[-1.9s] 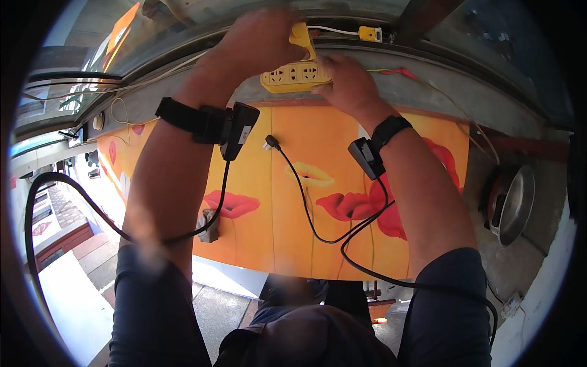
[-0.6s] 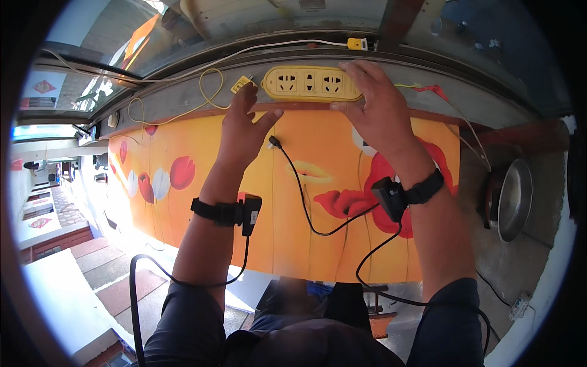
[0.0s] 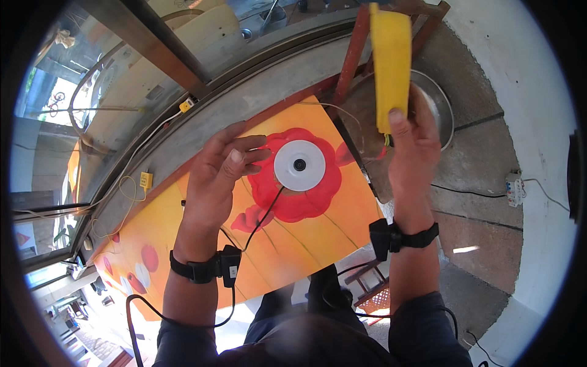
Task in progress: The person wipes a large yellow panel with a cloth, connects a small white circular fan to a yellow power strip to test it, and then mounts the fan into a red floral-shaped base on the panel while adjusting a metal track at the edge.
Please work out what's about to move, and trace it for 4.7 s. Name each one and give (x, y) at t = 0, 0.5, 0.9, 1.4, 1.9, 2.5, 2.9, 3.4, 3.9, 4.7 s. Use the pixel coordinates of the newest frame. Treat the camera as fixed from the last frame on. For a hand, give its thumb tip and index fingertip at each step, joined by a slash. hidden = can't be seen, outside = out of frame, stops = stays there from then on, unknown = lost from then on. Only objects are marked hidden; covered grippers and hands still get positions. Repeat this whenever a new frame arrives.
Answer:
yellow power strip: (392, 69) (385, 58) (366, 46) (361, 34) (363, 33) (343, 25) (274, 16) (192, 101) (194, 136) (195, 137)
left hand: (237, 148)/(245, 123) (286, 96)/(285, 91) (318, 48)/(310, 53) (334, 2)/(330, 12) outside/(348, 1) outside outside/(249, 2) (171, 115)/(173, 114) (179, 147)/(186, 149) (182, 166)/(190, 173)
right hand: (393, 108)/(403, 85) (390, 67)/(393, 65) (376, 47)/(369, 51) (367, 33)/(359, 30) (366, 21)/(357, 14) (395, 101)/(400, 96) (378, 113)/(386, 106) (353, 106)/(367, 98) (355, 89)/(360, 82) (332, 106)/(329, 107)

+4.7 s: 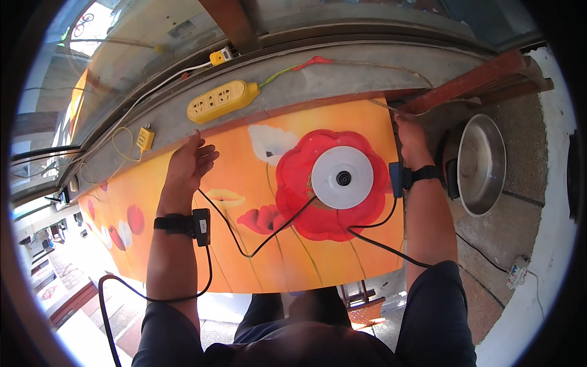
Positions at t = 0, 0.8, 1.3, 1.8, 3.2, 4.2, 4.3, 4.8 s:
yellow plug adapter with thin yellow cord: (145, 139) (145, 139) (150, 134) (164, 117) (214, 83) (219, 83) (220, 83) (224, 86)
left hand: (195, 131)/(203, 141) (161, 162)/(159, 163) (156, 142)/(144, 129) (168, 129)/(162, 100) (213, 87)/(215, 66) (218, 85)/(220, 64) (221, 89)/(224, 66) (223, 99)/(224, 73)
right hand: (396, 115)/(391, 114) (356, 110)/(360, 94) (249, 101)/(246, 74) (252, 98)/(253, 72) (245, 100)/(247, 73) stops

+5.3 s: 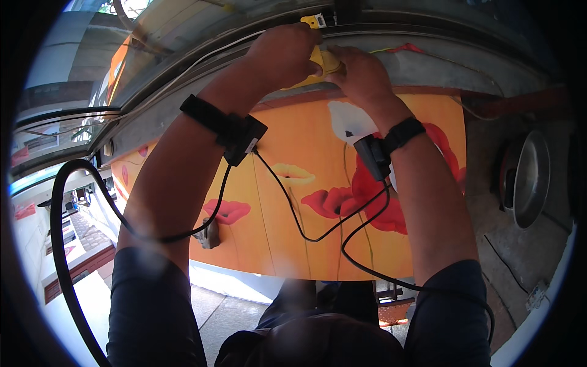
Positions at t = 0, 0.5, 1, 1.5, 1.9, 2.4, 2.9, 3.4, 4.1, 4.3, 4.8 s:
yellow power strip: (312, 73) (304, 69) stops
black plug with black cord: (251, 147) (251, 147) (253, 146) (251, 113) (273, 70) (274, 69) (281, 67) (283, 69) stops
left hand: (313, 71)/(313, 45) (246, 102)/(237, 92) (264, 149)/(245, 151) (256, 125)/(254, 114) (274, 79)/(266, 70) (279, 79)/(268, 72) (291, 76)/(271, 69) (288, 78)/(276, 74) (272, 153)/(261, 153) (265, 284)/(263, 280) (276, 341)/(278, 337)
right hand: (329, 75)/(330, 48) (335, 72)/(335, 45) (338, 72)/(340, 43) (337, 73)/(337, 44) (335, 73)/(334, 44) (333, 75)/(334, 45) (332, 77)/(333, 48) (332, 79)/(333, 50) (393, 193)/(395, 162) (369, 308)/(369, 288) (307, 296)/(302, 277)

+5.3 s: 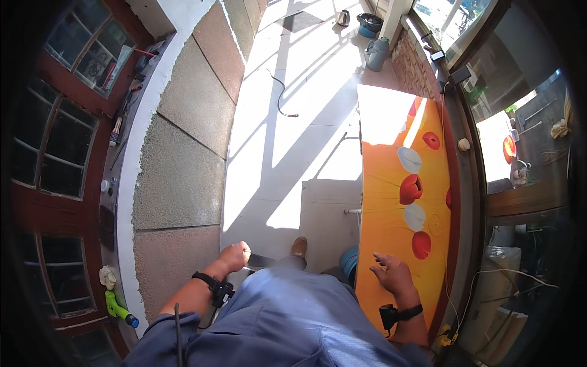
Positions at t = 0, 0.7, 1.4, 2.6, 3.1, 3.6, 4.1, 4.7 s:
metal-framed screen door: hidden hidden (418, 1) (418, 1) (418, 1) outside outside outside
left hand: (246, 253)/(246, 254) (245, 145)/(242, 149) (270, 23)/(268, 26) outside outside outside outside outside
right hand: (373, 268)/(376, 256) (364, 71)/(368, 74) (378, 48)/(377, 51) outside outside outside outside outside

